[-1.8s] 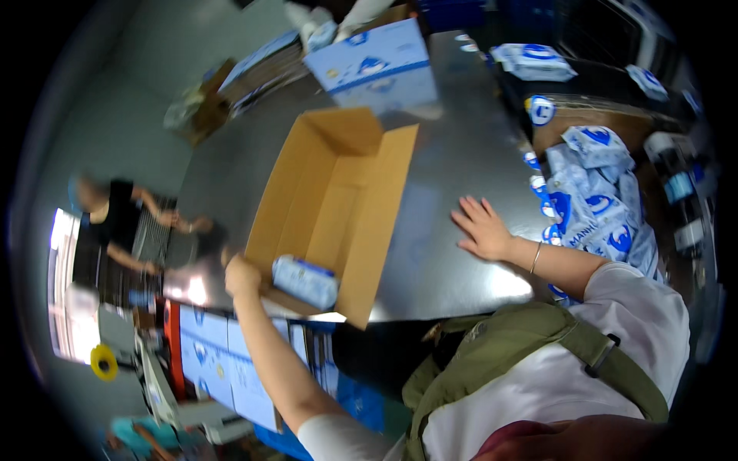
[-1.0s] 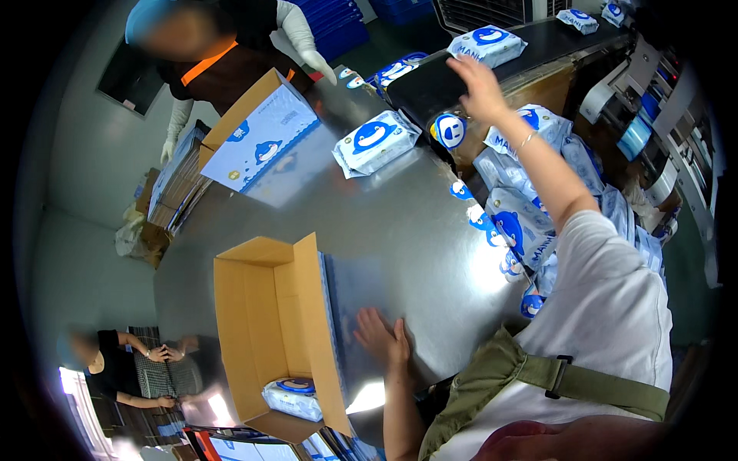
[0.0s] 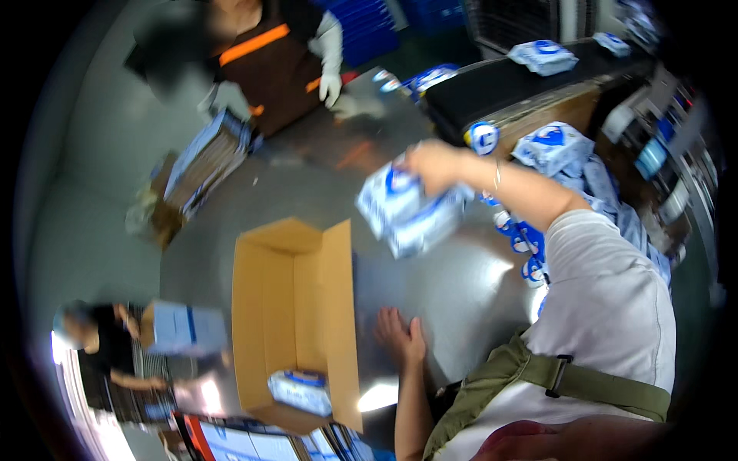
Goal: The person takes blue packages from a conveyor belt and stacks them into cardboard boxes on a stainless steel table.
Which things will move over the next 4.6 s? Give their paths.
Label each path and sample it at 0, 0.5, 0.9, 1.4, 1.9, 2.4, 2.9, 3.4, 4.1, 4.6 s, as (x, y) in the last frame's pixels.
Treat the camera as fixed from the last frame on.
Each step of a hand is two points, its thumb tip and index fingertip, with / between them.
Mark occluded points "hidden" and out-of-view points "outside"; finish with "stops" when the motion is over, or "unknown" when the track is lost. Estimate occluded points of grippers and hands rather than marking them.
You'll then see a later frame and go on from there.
blue wet wipes pack: (427, 222) (467, 299) (468, 366) (460, 357) (448, 356) (463, 367) (450, 362) (439, 359) stops
blue wet wipes pack: (398, 190) (422, 262) (438, 328) (428, 319) (423, 319) (444, 330) (423, 323) (420, 322) (430, 328) (426, 326)
blue wet wipes pack: (612, 44) (612, 44) (612, 44) (612, 44) (491, 79) hidden hidden hidden hidden hidden
blue wet wipes pack: hidden hidden hidden (604, 59) (604, 59) (604, 59) (604, 59) (428, 112) hidden (654, 221)
left hand: (417, 320)/(394, 308) (425, 340)/(384, 325) (423, 367)/(388, 321) (430, 372)/(397, 334) (399, 356)/(391, 335) (425, 370)/(395, 330) (428, 370)/(401, 335) (427, 373)/(405, 340) (421, 369)/(393, 330) (424, 369)/(398, 332)
right hand: (432, 190)/(404, 171) (432, 280)/(390, 245) (409, 341)/(378, 307) (490, 92)/(466, 65) (480, 98)/(465, 76) unknown

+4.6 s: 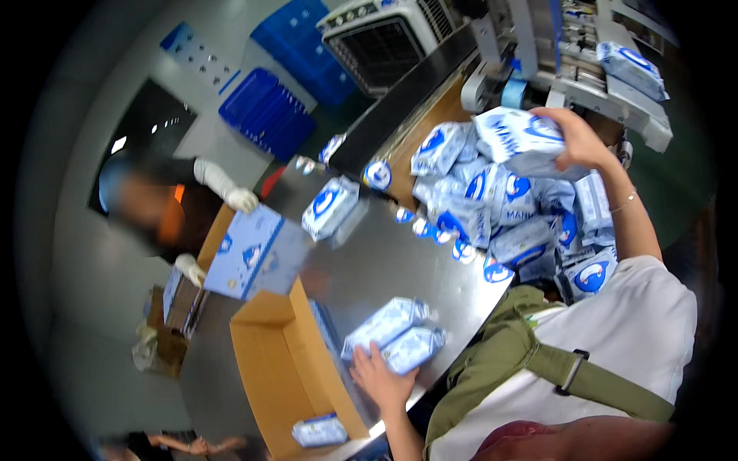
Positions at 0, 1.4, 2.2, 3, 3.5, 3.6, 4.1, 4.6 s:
blue printed cardboard box: (294, 369) (294, 369) (294, 369) (294, 369) (294, 369) (294, 369) (294, 369) (321, 375)
blue wet wipes pack: (413, 348) (412, 356) (409, 373) (408, 370) (412, 363) (414, 361) (265, 409) (308, 404)
blue wet wipes pack: (384, 326) (399, 320) (403, 328) (403, 328) (419, 327) (421, 326) (260, 368) (308, 381)
blue wet wipes pack: (525, 141) (392, 286) (401, 293) (401, 293) (424, 287) (429, 285) (255, 322) (312, 352)
blue wet wipes pack: (439, 149) (439, 149) (443, 149) (386, 254) (409, 257) (415, 254) (238, 296) (315, 324)
left hand: (414, 370)/(372, 344) (399, 371)/(392, 331) (428, 398)/(403, 400) (412, 380)/(409, 374) (426, 365)/(421, 364) (430, 359)/(422, 358) (277, 412)/(263, 418) (379, 416)/(349, 413)
right hand: (563, 163)/(539, 114) (370, 287)/(381, 282) (440, 133)/(464, 131) (397, 236)/(390, 239) (429, 246)/(403, 244) (436, 238)/(411, 238) (264, 277)/(235, 260) (370, 305)/(354, 303)

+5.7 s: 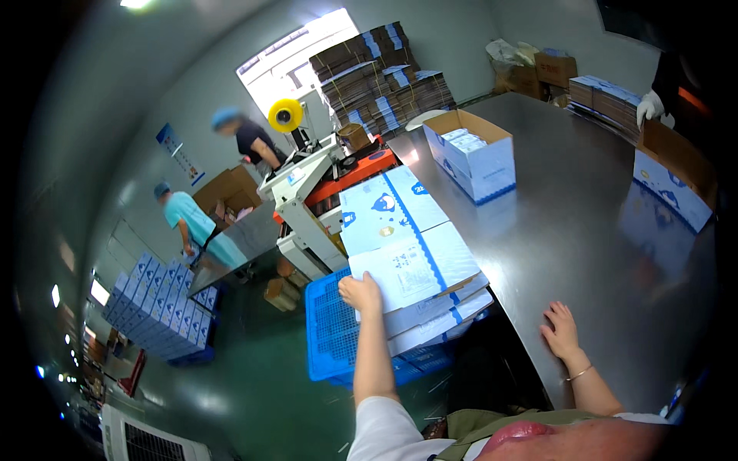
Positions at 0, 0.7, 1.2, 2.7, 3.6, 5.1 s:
blue printed cardboard box: (404, 236) (613, 261) (629, 280) (634, 336) (611, 297) (603, 301)
left hand: (367, 273)/(352, 278) (547, 372)/(554, 356) (582, 239)/(571, 228) (612, 358)/(614, 338) (541, 261)/(523, 253) (538, 260)/(520, 248)
right hand: (544, 327)/(547, 309) (711, 260)/(703, 247) (682, 256)/(691, 222) (632, 373)/(631, 352) (604, 356)/(623, 335) unknown

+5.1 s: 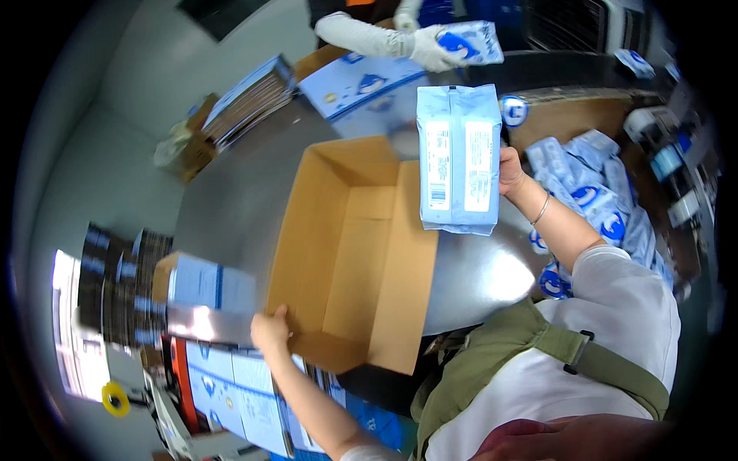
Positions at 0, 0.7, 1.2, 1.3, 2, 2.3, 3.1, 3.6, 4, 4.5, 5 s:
blue printed cardboard box: (352, 254) (350, 273) (324, 248) stops
blue wet wipes pack: (459, 158) (334, 336) (309, 319) stops
left hand: (283, 309)/(268, 317) (281, 293)/(281, 293) (235, 408)/(222, 369) outside (300, 401)/(300, 380) (309, 377)/(296, 356) unknown
right hand: (490, 152)/(458, 149) (383, 297)/(356, 286) (423, 328)/(410, 317) (415, 333)/(402, 324) (408, 340)/(397, 332) (409, 339)/(399, 333) (413, 336)/(402, 329) (409, 332)/(398, 326) (414, 326)/(400, 320) (410, 334)/(398, 329) (409, 334)/(399, 328)

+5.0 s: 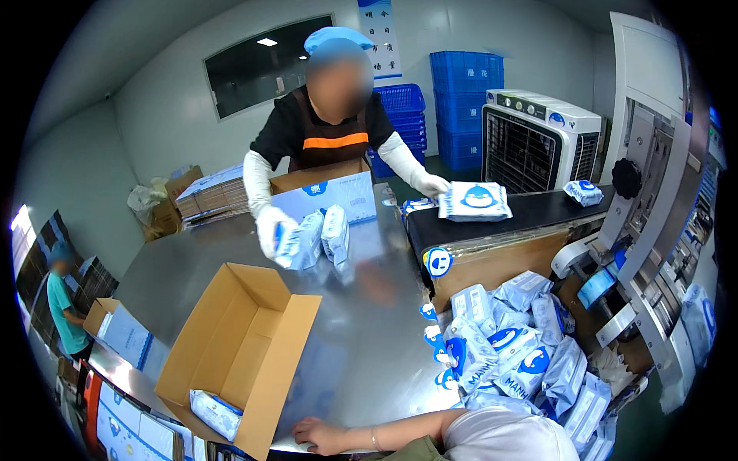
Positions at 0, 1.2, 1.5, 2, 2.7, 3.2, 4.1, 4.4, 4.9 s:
blue wet wipes pack: (583, 192) (583, 192) (583, 192) (583, 192) (583, 192) (583, 192) (583, 192) (583, 192) (300, 378)
blue wet wipes pack: hidden hidden hidden (555, 189) (555, 189) (555, 189) (402, 212) (345, 236) (323, 360)
left hand: outside (317, 428)/(308, 415) (276, 408)/(272, 394) (291, 409)/(282, 398) (287, 411)/(280, 401) (288, 412)/(281, 403) (295, 414)/(285, 407) (296, 413)/(286, 407) (340, 439)/(308, 418)
right hand: (312, 450)/(302, 443) (313, 448)/(303, 440) (316, 452)/(301, 444) (313, 453)/(304, 445) (312, 452)/(303, 445) (314, 452)/(303, 445) (436, 227)/(419, 199) (380, 246)/(366, 228) (371, 398)/(335, 357)

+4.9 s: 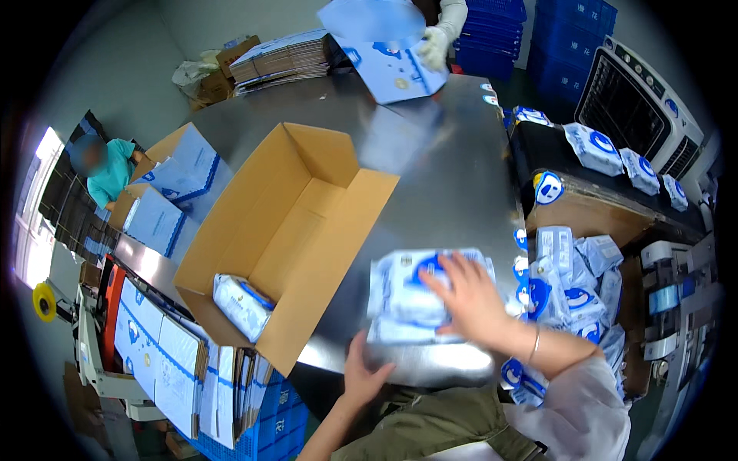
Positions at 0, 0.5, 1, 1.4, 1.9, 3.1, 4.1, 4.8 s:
blue printed cardboard box: (285, 244) (285, 244) (285, 244) (285, 244) (285, 244) (285, 224) (182, 219) (182, 219)
blue wet wipes pack: (243, 307) (243, 307) (243, 307) (243, 307) (243, 307) (243, 290) (151, 226) hidden
blue wet wipes pack: (415, 326) (396, 356) (398, 353) (396, 355) (388, 347) (264, 252) (164, 217) hidden
blue wet wipes pack: (427, 285) (394, 313) (396, 309) (396, 309) (403, 305) (280, 225) (179, 208) hidden
blue wet wipes pack: (593, 149) (593, 149) (593, 149) (593, 149) (450, 234) (295, 199) (196, 196) hidden
blue wet wipes pack: (639, 171) (639, 171) (537, 114) (470, 139) (471, 206) (311, 173) (210, 190) hidden
blue printed cardboard box: (158, 355) (158, 355) (158, 355) (158, 355) (158, 355) (158, 355) (159, 350) (218, 298)
left hand: (391, 362)/(361, 330) (378, 362)/(383, 311) (366, 368)/(380, 314) (369, 370)/(384, 319) (369, 365)/(368, 327) (310, 282)/(278, 263) (186, 390)/(177, 411) (302, 398)/(297, 400)
right hand: (446, 327)/(424, 272) (397, 326)/(378, 280) (547, 145)/(534, 107) (483, 175)/(463, 142) (456, 222)/(456, 185) (346, 189)/(343, 176) (278, 240)/(279, 226) (341, 229)/(334, 222)

